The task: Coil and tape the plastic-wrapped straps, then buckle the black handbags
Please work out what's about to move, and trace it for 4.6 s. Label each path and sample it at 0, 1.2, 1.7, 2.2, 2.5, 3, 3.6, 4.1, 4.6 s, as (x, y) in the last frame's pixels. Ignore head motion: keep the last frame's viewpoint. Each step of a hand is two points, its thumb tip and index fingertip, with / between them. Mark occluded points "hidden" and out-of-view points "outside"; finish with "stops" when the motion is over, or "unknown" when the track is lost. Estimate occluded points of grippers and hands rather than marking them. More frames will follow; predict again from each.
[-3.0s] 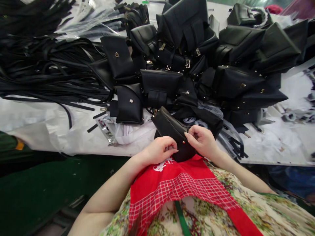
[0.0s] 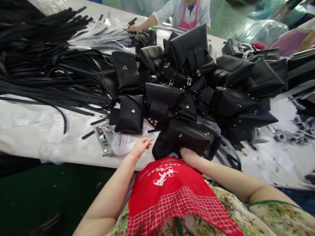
black handbag with gold clasp: (187, 139) (176, 148) (175, 145) (175, 143) (175, 143) (174, 143) (175, 144) (174, 144) (171, 145)
left hand: (153, 139)/(153, 141) (174, 147)/(170, 148) (170, 150)/(170, 147) (172, 148)/(169, 148) (173, 153)/(172, 156) (171, 150)/(173, 147) (168, 153)/(167, 156) (171, 156)/(171, 160) (149, 148)/(147, 151)
right hand: (180, 159)/(174, 157) (173, 166)/(171, 162) (173, 159)/(175, 166) (173, 157)/(177, 164) (171, 156)/(175, 163) (170, 159)/(176, 164) (172, 160)/(172, 164) (170, 150)/(172, 158) unknown

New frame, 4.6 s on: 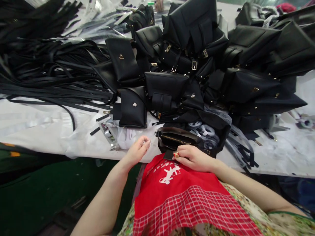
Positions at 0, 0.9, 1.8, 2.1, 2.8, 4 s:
left hand: (152, 142)/(151, 146) (156, 142)/(157, 134) (157, 136)/(155, 137) (156, 136)/(154, 138) (157, 138)/(157, 138) (158, 138)/(158, 139)

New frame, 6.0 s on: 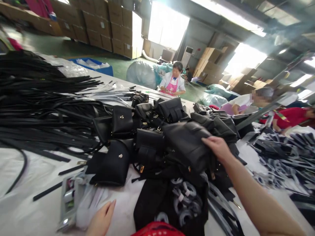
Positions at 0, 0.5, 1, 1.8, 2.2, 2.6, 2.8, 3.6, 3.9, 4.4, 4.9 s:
black handbag with gold clasp: (188, 144) (193, 111) stops
black handbag with gold clasp: (150, 147) (150, 145) (151, 148) (156, 196) (155, 196) (163, 200) (168, 199) (162, 186) (158, 187) (153, 188) (150, 178)
left hand: (117, 199)/(116, 210) (114, 204)/(113, 218) (120, 189)/(122, 195) (155, 211)/(154, 214) (139, 199)/(136, 202) (125, 192)/(124, 190) (127, 191)/(127, 189) (120, 195)/(117, 197) (119, 202)/(121, 197) (115, 212)/(117, 210) (96, 207)/(98, 204)
right hand: (204, 138)/(206, 143) (161, 141)/(164, 140) (168, 157)/(169, 150) (173, 202)/(169, 202) (175, 199)/(173, 196) (184, 196)/(184, 182) unknown

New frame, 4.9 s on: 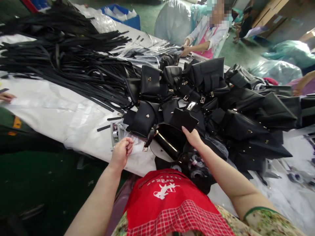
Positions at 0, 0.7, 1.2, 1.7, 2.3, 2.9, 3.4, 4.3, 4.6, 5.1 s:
black handbag with gold clasp: (172, 138) (171, 145) (170, 148) (171, 148) (171, 150) (177, 149) stops
left hand: (131, 144)/(132, 143) (152, 150)/(155, 149) (170, 151)/(170, 148) (172, 147)/(167, 149) (160, 143)/(154, 147) (169, 159)/(164, 160) (172, 167)/(167, 169) (169, 177)/(175, 171) (172, 171)/(174, 171) (172, 176)/(176, 171)
right hand: (182, 130)/(180, 128) (180, 140)/(183, 140) (174, 143)/(176, 145) (182, 135)/(182, 137) (178, 139)/(174, 135) (176, 159)/(174, 152) (174, 164)/(171, 156) stops

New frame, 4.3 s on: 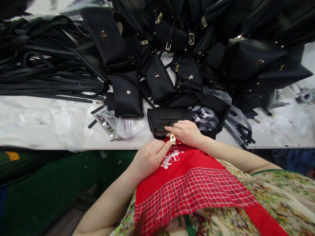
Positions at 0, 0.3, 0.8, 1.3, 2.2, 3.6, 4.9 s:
black handbag with gold clasp: (169, 122) (169, 121) (169, 121) (171, 120) (169, 116) (172, 114) (176, 115)
left hand: (166, 151)/(171, 143) (169, 144)/(171, 143) (170, 149)/(174, 142) (169, 149)/(175, 143) (171, 136)/(170, 133) (172, 131)/(173, 133) (176, 136)/(176, 136)
right hand: (168, 136)/(166, 128) (170, 136)/(165, 131) (169, 136)/(165, 130) (167, 133)/(164, 128) (176, 128)/(173, 122) (173, 129)/(171, 123) (177, 130)/(173, 123)

